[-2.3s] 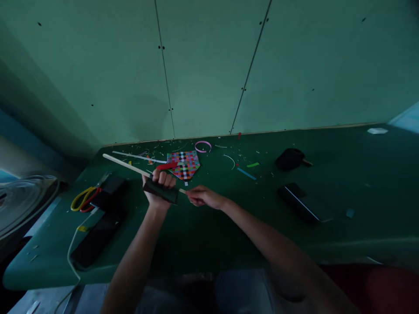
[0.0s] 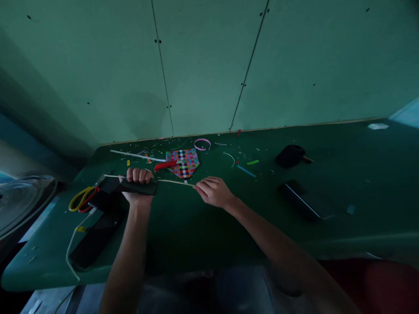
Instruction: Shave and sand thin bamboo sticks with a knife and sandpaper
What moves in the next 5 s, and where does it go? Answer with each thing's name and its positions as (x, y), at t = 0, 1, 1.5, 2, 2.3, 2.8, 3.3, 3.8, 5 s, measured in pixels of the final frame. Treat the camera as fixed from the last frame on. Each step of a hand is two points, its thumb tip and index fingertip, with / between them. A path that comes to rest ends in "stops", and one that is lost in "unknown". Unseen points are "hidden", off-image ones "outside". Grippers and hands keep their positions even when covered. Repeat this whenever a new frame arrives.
thin bamboo stick: (156, 181) (154, 182) (137, 180) (140, 179) (144, 163) (196, 185) (203, 178) (209, 175) (202, 182)
folded sandpaper sheet: (139, 187) (120, 188) (135, 187) (144, 188) (161, 191) (193, 201) (194, 196) (189, 189) (206, 207)
left hand: (116, 171)/(128, 182) (100, 174)/(112, 185) (119, 171)/(132, 182) (128, 170)/(137, 182) (150, 166)/(160, 180) (191, 174)/(200, 189) (189, 175)/(204, 182) (178, 170)/(195, 174) (197, 184)/(207, 191)
right hand: (193, 187)/(194, 190) (196, 188)/(200, 195) (189, 191)/(187, 193) (188, 194)/(184, 196) (189, 200)/(189, 192) (196, 173)/(195, 175) (207, 165)/(206, 168) (212, 162)/(209, 167) (203, 172)/(202, 173)

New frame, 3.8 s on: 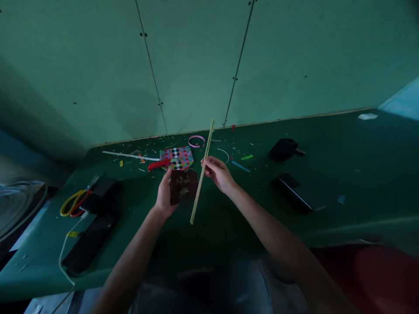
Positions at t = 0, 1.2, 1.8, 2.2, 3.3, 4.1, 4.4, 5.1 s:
thin bamboo stick: (202, 172) (196, 179) (197, 180) (200, 181) (172, 183) (167, 176) (162, 180) (167, 172)
folded sandpaper sheet: (183, 187) (201, 204) (195, 203) (198, 207) (173, 181) (170, 175) (157, 173) (162, 166)
left hand: (172, 168)/(189, 172) (191, 182)/(202, 189) (198, 185)/(201, 190) (202, 188)/(207, 194) (168, 166)/(173, 169) (160, 164)/(166, 164) (148, 164)/(155, 162) unknown
right hand: (204, 159)/(202, 164) (196, 169)/(195, 170) (203, 159)/(195, 167) (209, 155)/(203, 159) (181, 189)/(181, 206) (181, 189)/(181, 199) (179, 195)/(177, 203) (184, 187)/(182, 195)

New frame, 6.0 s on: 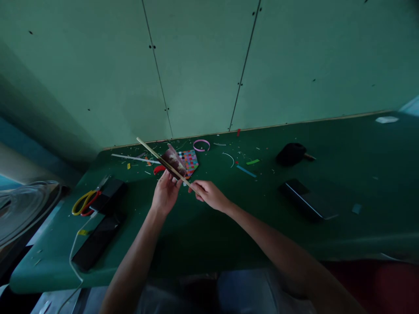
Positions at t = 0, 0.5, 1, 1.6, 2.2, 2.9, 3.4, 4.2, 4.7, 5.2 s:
thin bamboo stick: (170, 168) (171, 171) (168, 178) (172, 177) (174, 178) (168, 183) (176, 178) (168, 179) (175, 174) (177, 177)
folded sandpaper sheet: (172, 163) (170, 167) (157, 164) (161, 163) (163, 165) (136, 163) (163, 165) (147, 163) (167, 166) (168, 166)
left hand: (170, 170)/(171, 170) (172, 171)/(172, 173) (156, 168)/(156, 170) (162, 168)/(161, 171) (169, 169)/(167, 171) (139, 165)/(140, 165) (166, 168)/(167, 171) (152, 166)/(152, 170) (171, 170)/(171, 173) (171, 170)/(172, 173)
right hand: (190, 184)/(190, 194) (189, 190)/(188, 196) (187, 194)/(187, 202) (187, 187)/(189, 197) (190, 187)/(190, 194) (189, 192)/(193, 199) (191, 186)/(192, 193) (189, 191)/(191, 200) (191, 186)/(192, 194) (191, 185)/(193, 194)

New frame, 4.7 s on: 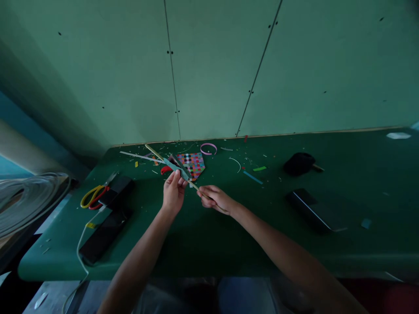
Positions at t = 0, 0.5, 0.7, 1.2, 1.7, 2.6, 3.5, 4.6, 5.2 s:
thin bamboo stick: (183, 175) (185, 178) (183, 177) (176, 183) (187, 175) (184, 174) (175, 178) (185, 178) (176, 177)
folded sandpaper sheet: (176, 167) (177, 167) (178, 168) (150, 162) (191, 171) (186, 166) (157, 162) (172, 166) (161, 162)
left hand: (180, 171)/(180, 174) (181, 171)/(181, 174) (181, 171)/(181, 174) (153, 164)/(154, 166) (192, 175)/(191, 177) (186, 172)/(185, 175) (162, 165)/(161, 168) (179, 169)/(179, 174) (163, 165)/(163, 168)
right hand: (199, 188)/(199, 196) (199, 187)/(200, 196) (195, 190)/(196, 197) (193, 198)/(190, 203) (198, 190)/(198, 193) (198, 190)/(195, 191) (193, 195)/(190, 203) (199, 189)/(197, 198) (195, 194)/(191, 192)

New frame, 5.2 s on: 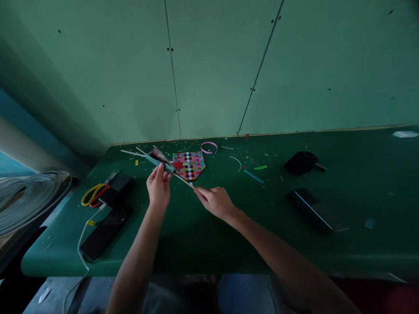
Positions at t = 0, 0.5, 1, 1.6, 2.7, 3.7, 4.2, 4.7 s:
folded sandpaper sheet: (160, 160) (171, 163) (159, 160) (182, 164) (170, 160) (171, 160) (182, 164) (143, 158)
left hand: (163, 164)/(162, 166) (174, 167)/(172, 171) (166, 165)/(165, 168) (179, 168)/(177, 172) (172, 167)/(170, 169) (172, 167)/(170, 170) (178, 169)/(176, 173) (147, 163)/(145, 164)

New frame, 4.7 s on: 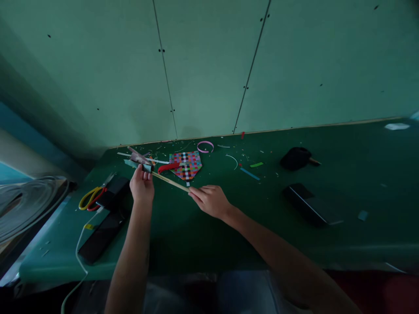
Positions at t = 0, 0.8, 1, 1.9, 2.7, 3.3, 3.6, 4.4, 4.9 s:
thin bamboo stick: (168, 181) (169, 179) (177, 172) (176, 173) (174, 175) (158, 171) (163, 168) (201, 163) (217, 160)
folded sandpaper sheet: (139, 160) (143, 161) (177, 165) (168, 161) (165, 162) (150, 161) (165, 163) (208, 193) (218, 201)
left hand: (143, 164)/(142, 166) (148, 166)/(147, 167) (175, 170)/(173, 173) (169, 168)/(168, 171) (167, 168)/(166, 171) (152, 166)/(152, 167) (167, 168)/(165, 171) (202, 188)/(202, 191) (211, 196)/(211, 198)
right hand: (190, 193)/(189, 191) (190, 193)/(187, 189) (194, 187)/(191, 184) (194, 187)/(192, 185) (193, 189)/(190, 187) (196, 184)/(192, 191) (194, 187)/(190, 192) (212, 164)/(198, 172) (213, 164)/(208, 168)

